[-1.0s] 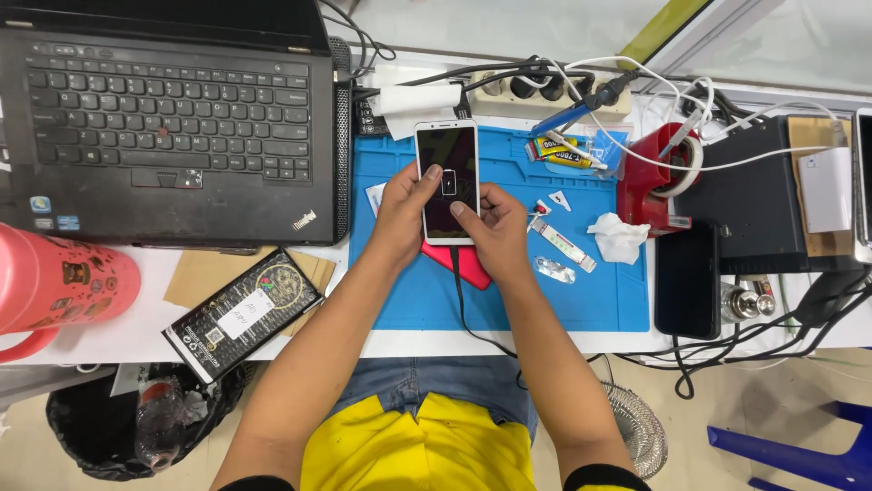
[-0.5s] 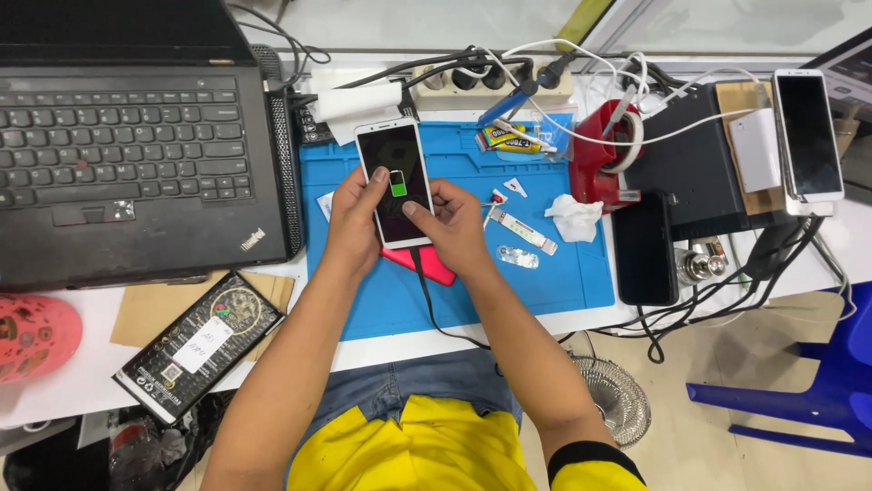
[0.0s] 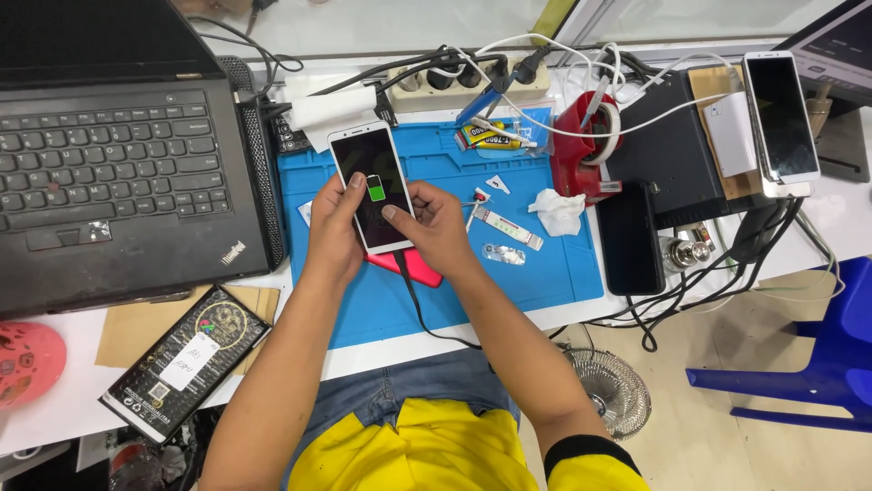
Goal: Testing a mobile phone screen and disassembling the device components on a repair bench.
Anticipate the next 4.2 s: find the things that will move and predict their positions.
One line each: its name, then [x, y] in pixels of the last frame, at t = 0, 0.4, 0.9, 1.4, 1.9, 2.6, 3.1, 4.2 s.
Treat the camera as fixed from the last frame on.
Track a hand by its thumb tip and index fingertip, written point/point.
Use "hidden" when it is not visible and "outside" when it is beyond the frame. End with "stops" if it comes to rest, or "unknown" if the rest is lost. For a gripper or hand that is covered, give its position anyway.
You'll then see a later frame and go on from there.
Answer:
white smartphone: [372, 188] [373, 188] [372, 189] [374, 190] [353, 208] [367, 220] stops
left hand: [360, 171]/[374, 172] [360, 171]/[374, 171] [359, 171]/[373, 173] [359, 174]/[373, 174] [337, 179]/[345, 177] [361, 194]/[360, 186] stops
right hand: [382, 206]/[385, 203] [381, 207]/[384, 204] [381, 206]/[383, 205] [383, 205]/[386, 204] [364, 236]/[369, 224] [396, 210]/[389, 205] stops

